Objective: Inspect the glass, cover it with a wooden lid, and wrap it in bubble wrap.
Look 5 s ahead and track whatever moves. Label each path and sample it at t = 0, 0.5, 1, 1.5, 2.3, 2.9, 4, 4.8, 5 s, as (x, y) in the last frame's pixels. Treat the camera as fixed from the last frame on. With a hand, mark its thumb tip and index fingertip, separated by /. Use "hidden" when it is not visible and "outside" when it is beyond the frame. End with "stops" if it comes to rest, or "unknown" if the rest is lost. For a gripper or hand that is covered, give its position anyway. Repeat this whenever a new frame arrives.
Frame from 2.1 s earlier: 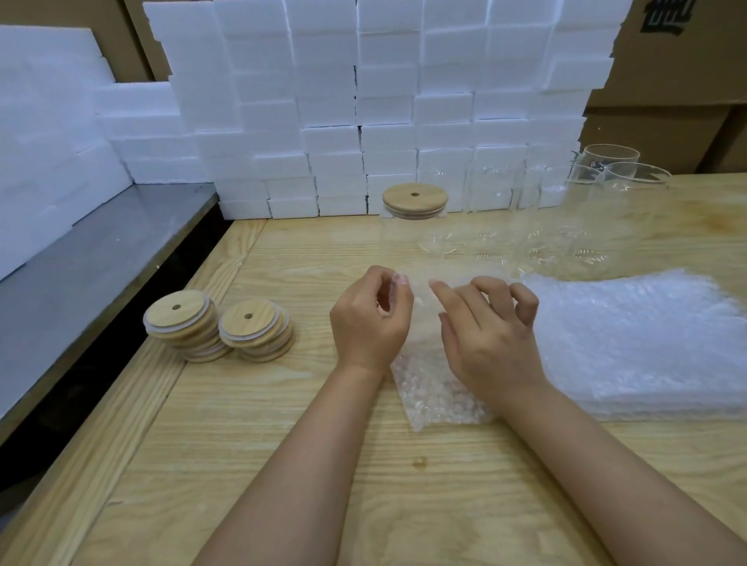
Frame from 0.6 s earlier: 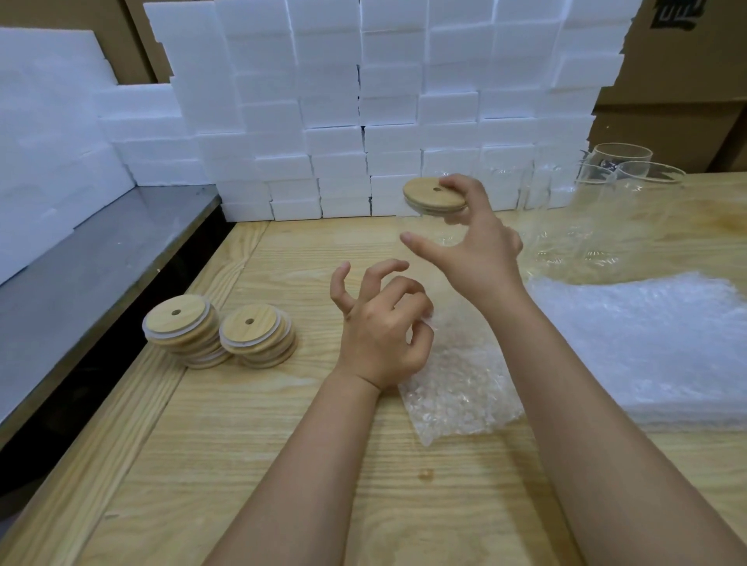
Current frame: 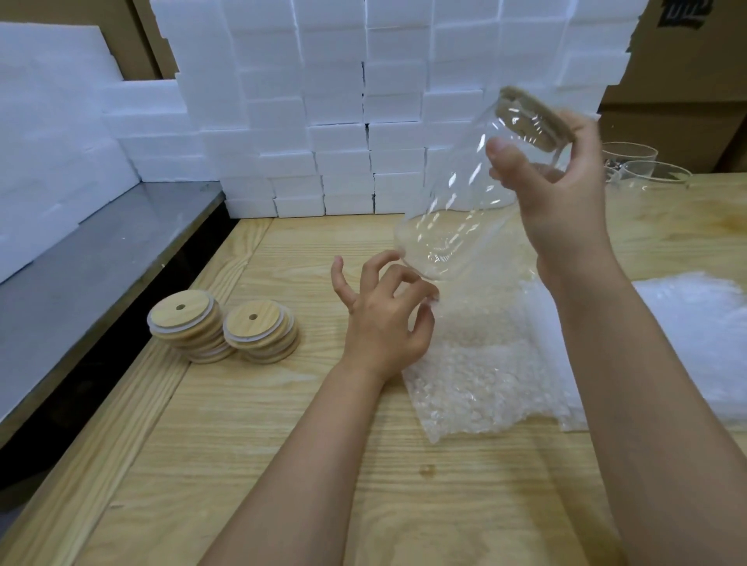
bubble wrap bag: (473, 356) (468, 357) (457, 326) (432, 280) (434, 272) (424, 265) (400, 253) (408, 238) (384, 236)
glass with wooden lid: (481, 187) (483, 209) (456, 232) (456, 227) (437, 249) (421, 260) (401, 256) (409, 247) (391, 250)
left hand: (418, 299)/(428, 301) (436, 292)/(416, 276) (453, 282)/(406, 263) (449, 305)/(393, 229) (452, 331)/(420, 256) (439, 287)/(424, 254) (408, 248)/(391, 220) (397, 240)/(395, 233) (415, 258)/(394, 235)
right hand: (486, 138)/(533, 112) (471, 165)/(521, 125) (423, 195)/(465, 145) (430, 181)/(488, 137) (407, 203)/(453, 163) (423, 186)/(433, 162) (406, 265)/(416, 233) (426, 252)/(441, 216) (418, 275)/(408, 228)

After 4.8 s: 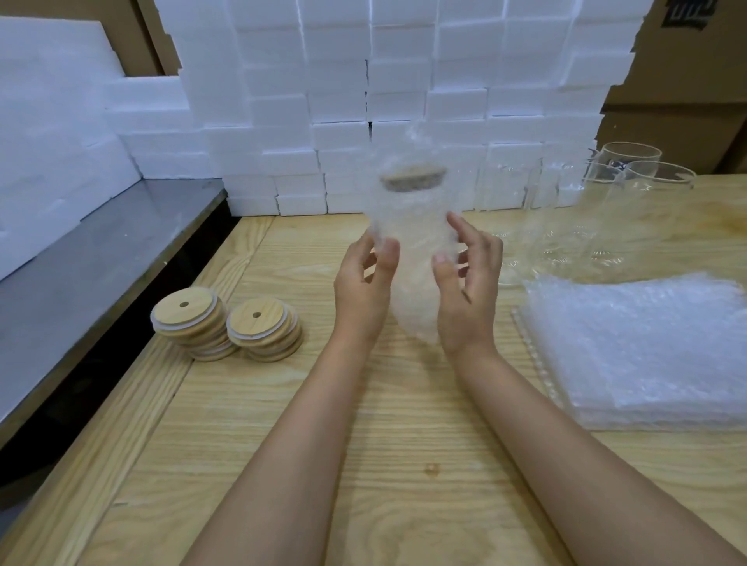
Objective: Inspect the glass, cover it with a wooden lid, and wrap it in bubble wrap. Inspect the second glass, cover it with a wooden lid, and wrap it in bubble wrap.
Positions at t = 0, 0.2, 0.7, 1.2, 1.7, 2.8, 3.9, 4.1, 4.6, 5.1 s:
bubble wrap bag: (417, 236) (393, 234) (392, 249) (386, 235) (292, 196) (266, 198) stops
glass with wooden lid: (417, 245) (398, 248) (396, 261) (386, 245) (294, 205) (266, 206) stops
clear glass without lid: hidden hidden (456, 206) (456, 206) (456, 206) (453, 211) (421, 250) (424, 261) (417, 270) (426, 277)
left hand: (403, 238)/(399, 231) (421, 256)/(398, 233) (403, 267)/(387, 242) (379, 288)/(355, 260) (344, 290)/(337, 316) (359, 288)/(363, 313) (436, 287)/(397, 232) (441, 298)/(397, 235) (425, 289)/(390, 238) (430, 291)/(395, 236)
right hand: (431, 250)/(446, 214) (423, 273)/(413, 226) (386, 308)/(412, 241) (371, 283)/(411, 236) (287, 240)/(329, 201) (441, 185)/(438, 158) (393, 286)/(474, 212) (392, 291)/(455, 224) (396, 290)/(441, 236) (412, 244)/(455, 243)

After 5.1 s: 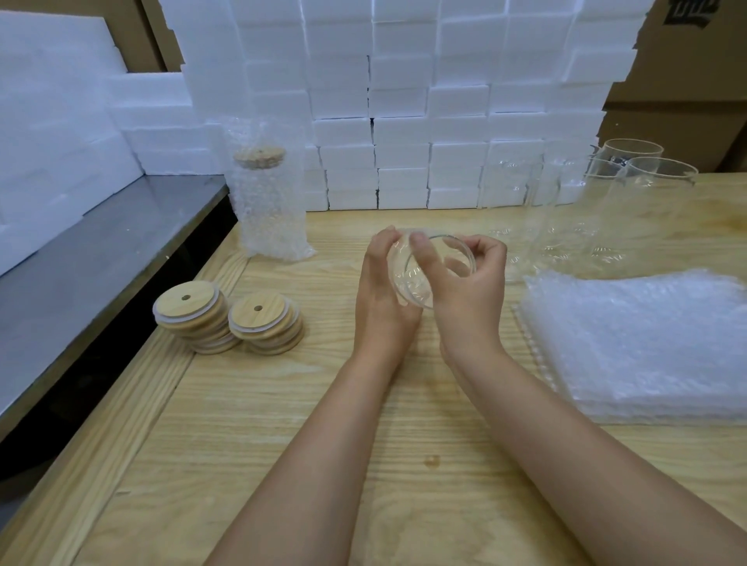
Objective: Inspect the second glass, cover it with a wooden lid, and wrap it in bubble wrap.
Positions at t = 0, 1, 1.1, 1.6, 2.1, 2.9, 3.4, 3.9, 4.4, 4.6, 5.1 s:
clear glass without lid: (427, 272) (419, 261) (411, 258) (399, 254) (421, 262) (401, 253) (429, 241) (422, 250) (420, 259) stops
left hand: (431, 286)/(396, 231) (417, 285)/(378, 234) (420, 281)/(375, 232) (424, 288)/(368, 236) (433, 285)/(386, 232) (422, 285)/(375, 231) (443, 273)/(392, 215) (422, 253)/(401, 238) (402, 233)/(399, 215) (404, 238)/(406, 221) (404, 238)/(399, 223)
right hand: (413, 237)/(456, 237) (376, 271)/(432, 225) (376, 280)/(424, 223) (421, 257)/(413, 222) (427, 209)/(443, 228) (395, 305)/(413, 215) (427, 249)/(449, 212) (443, 251)/(462, 213) (438, 247)/(439, 218) (453, 247)/(443, 217) (415, 257)/(421, 228)

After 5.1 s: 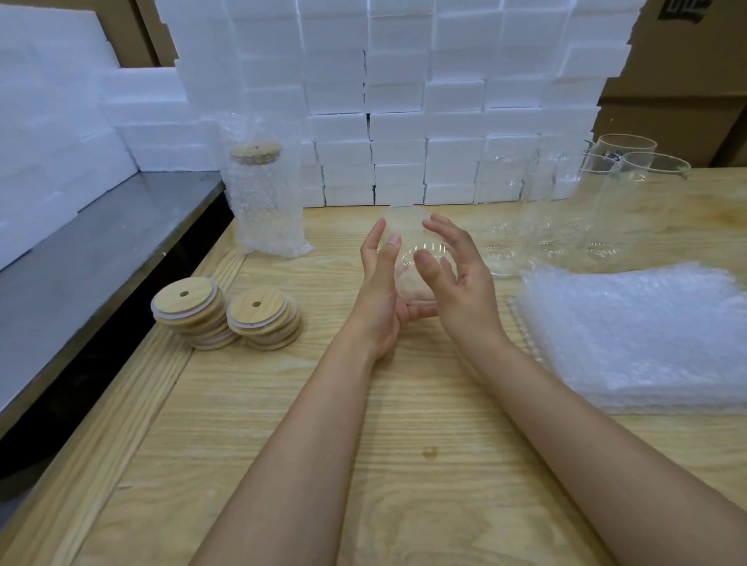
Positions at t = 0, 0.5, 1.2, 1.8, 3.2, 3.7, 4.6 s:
clear glass without lid: (420, 259) (418, 259) (407, 255) (414, 260) (419, 259) (405, 254) (434, 241)
left hand: (401, 233)/(396, 218) (399, 235)/(389, 221) (373, 229)/(422, 237) (383, 231)/(428, 224) (384, 231)/(403, 238) (374, 224)/(394, 233) (399, 195)/(430, 224)
right hand: (412, 252)/(419, 223) (417, 247)/(416, 226) (404, 296)/(409, 216) (428, 234)/(423, 233) (402, 259)/(428, 225) (418, 256)/(415, 219) (421, 272)/(449, 212)

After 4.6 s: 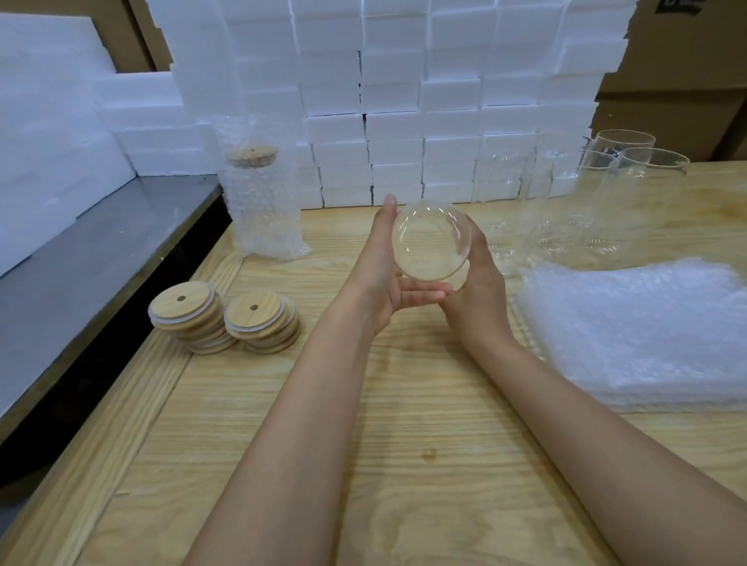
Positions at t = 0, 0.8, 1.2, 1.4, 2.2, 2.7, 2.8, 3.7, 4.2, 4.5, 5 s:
clear glass without lid: (431, 242) (408, 240) (408, 237) (417, 231) (408, 233) (415, 231) (416, 231) (428, 224) (421, 229) stops
left hand: (395, 196)/(427, 224) (399, 243)/(381, 208) (427, 246)/(379, 203) (391, 233)/(394, 213) (411, 238)/(392, 222) (408, 233)/(409, 222) (407, 232)/(410, 223) (361, 224)/(366, 219) (401, 241)/(414, 238) (402, 232)/(405, 239) (370, 231)/(397, 236)
right hand: (418, 273)/(446, 212) (464, 249)/(466, 227) (407, 258)/(439, 246) (447, 255)/(438, 253) (388, 274)/(444, 254) (459, 261)/(440, 264) (459, 265)/(438, 267) (445, 256)/(449, 259) (467, 262)/(430, 269) (414, 255)/(458, 247) (445, 252)/(432, 264)

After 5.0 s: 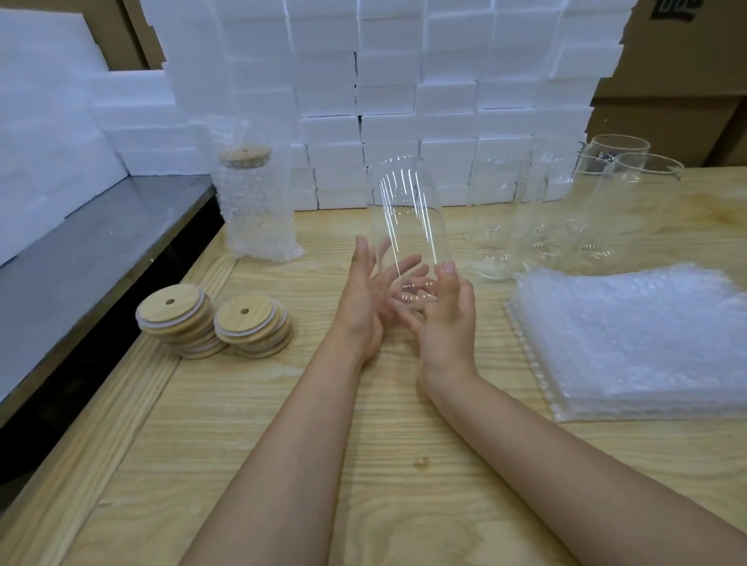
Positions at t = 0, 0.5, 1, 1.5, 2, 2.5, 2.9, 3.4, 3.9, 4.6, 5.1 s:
clear glass without lid: (409, 232) (399, 238) (401, 240) (401, 244) (420, 238) (422, 253) (420, 244) (406, 255) (417, 241) (419, 261) (421, 233)
left hand: (364, 235)/(391, 239) (373, 236)/(393, 244) (378, 223)/(389, 238) (418, 253)/(389, 224) (436, 290)/(400, 231) (436, 291)/(392, 221) (432, 290)/(391, 226) (435, 295)/(383, 230) (434, 295)/(394, 226) (439, 294)/(398, 220) (435, 284)/(392, 213)
right hand: (439, 256)/(426, 268) (417, 258)/(438, 256) (421, 266)/(423, 264) (374, 292)/(428, 236) (379, 296)/(439, 226) (399, 298)/(430, 235) (392, 290)/(435, 220) (409, 290)/(434, 221) (394, 288)/(438, 217) (403, 285)/(445, 231) (394, 283)/(449, 212)

